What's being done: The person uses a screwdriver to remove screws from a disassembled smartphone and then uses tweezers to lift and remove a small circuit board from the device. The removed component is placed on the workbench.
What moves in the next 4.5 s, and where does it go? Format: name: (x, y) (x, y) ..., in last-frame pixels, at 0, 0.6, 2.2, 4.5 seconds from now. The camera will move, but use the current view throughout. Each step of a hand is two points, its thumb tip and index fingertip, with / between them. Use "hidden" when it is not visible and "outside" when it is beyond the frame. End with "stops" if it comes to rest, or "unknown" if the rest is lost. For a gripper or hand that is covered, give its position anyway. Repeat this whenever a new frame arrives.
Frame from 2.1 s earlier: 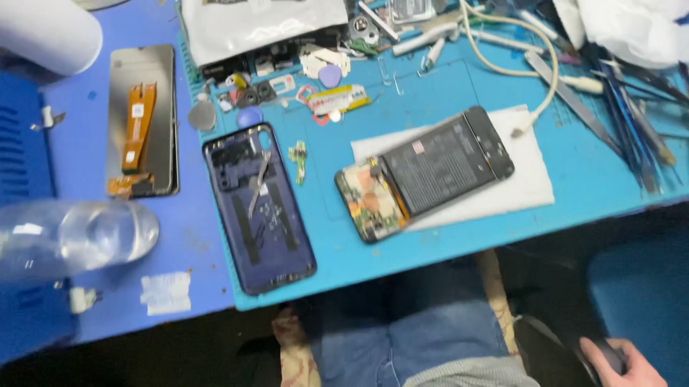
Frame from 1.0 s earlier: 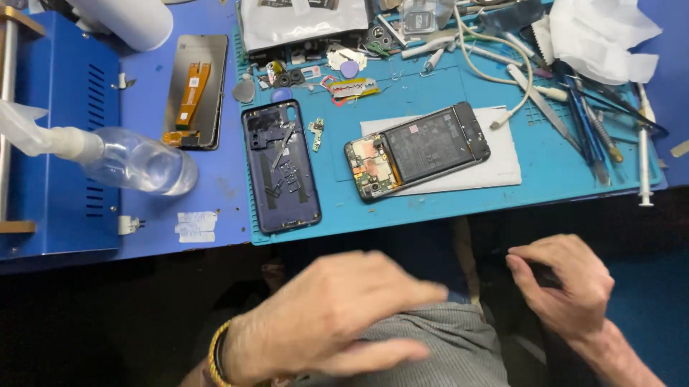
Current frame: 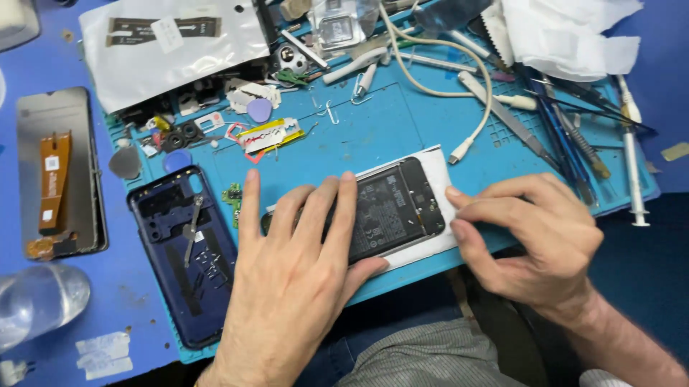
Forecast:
folded white paper pad: (382, 220) (375, 240) stops
crumpled white tissue: (565, 34) (565, 34) outside hidden
left hand: (382, 269)/(348, 177) (418, 294)/(416, 264) (404, 309)/(393, 270) (370, 318)/(377, 304)
right hand: (456, 210)/(460, 211) (534, 133)/(562, 111) outside (532, 137)/(513, 97)

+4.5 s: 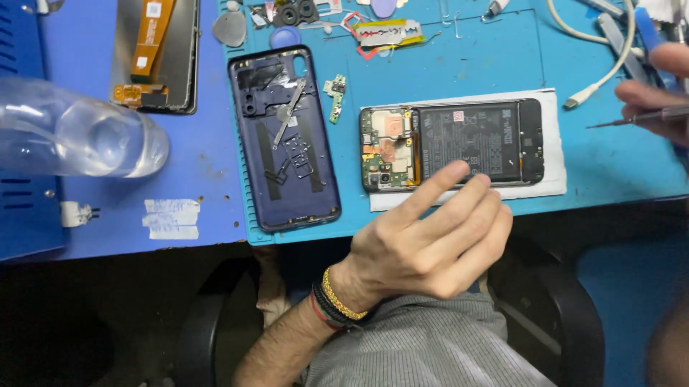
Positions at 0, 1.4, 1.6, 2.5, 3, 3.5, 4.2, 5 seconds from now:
precision screwdriver: (651, 116) (615, 91) (500, 112) (411, 155) (414, 157) (404, 164) (505, 93) (450, 205)
fingerprint sensor with orange flex cable: (416, 153) hidden hidden hidden hidden hidden hidden (406, 118)
left hand: (505, 222)/(502, 217) (442, 172)/(426, 140) (407, 171)/(413, 173) (391, 213)/(407, 205) (387, 213)/(402, 212) (398, 208)/(409, 219) (362, 174)/(408, 153) (398, 194)/(392, 179)
right hand: (676, 96)/(656, 56) (527, 114)/(531, 91) (453, 111)/(454, 108) (417, 124)/(440, 151) (435, 135)/(421, 99) (434, 119)/(451, 146) (514, 64)/(483, 23) (450, 167)/(438, 186)

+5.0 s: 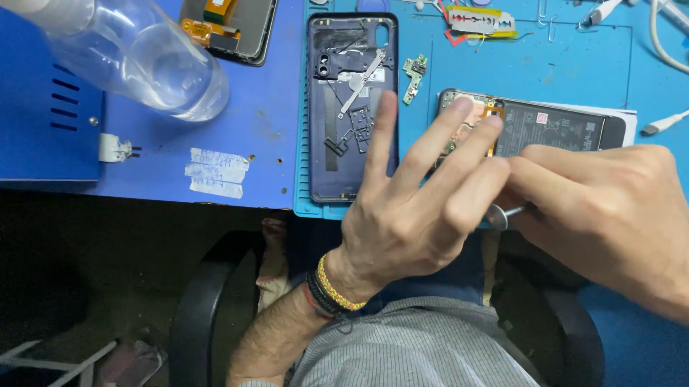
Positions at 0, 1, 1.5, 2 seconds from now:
precision screwdriver: (517, 212) (482, 216) hidden hidden
fingerprint sensor with orange flex cable: (492, 114) (515, 130) (447, 115) (377, 99)
left hand: (498, 187)/(498, 170) (423, 250)/(432, 289) (461, 251)/(450, 267) (460, 251)/(458, 254)
right hand: (524, 173)/(508, 190) (507, 172)/(498, 179) unknown

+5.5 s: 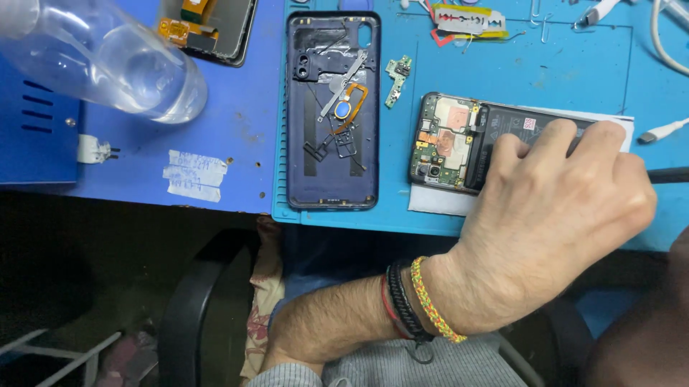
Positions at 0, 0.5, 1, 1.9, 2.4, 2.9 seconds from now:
precision screwdriver: hidden hidden (677, 200) (673, 161) stops
left hand: (601, 178)/(598, 208) (608, 169)/(607, 205) (389, 159)/(384, 160) (384, 214)/(400, 213) (339, 233)/(365, 225) (248, 302)/(260, 276)

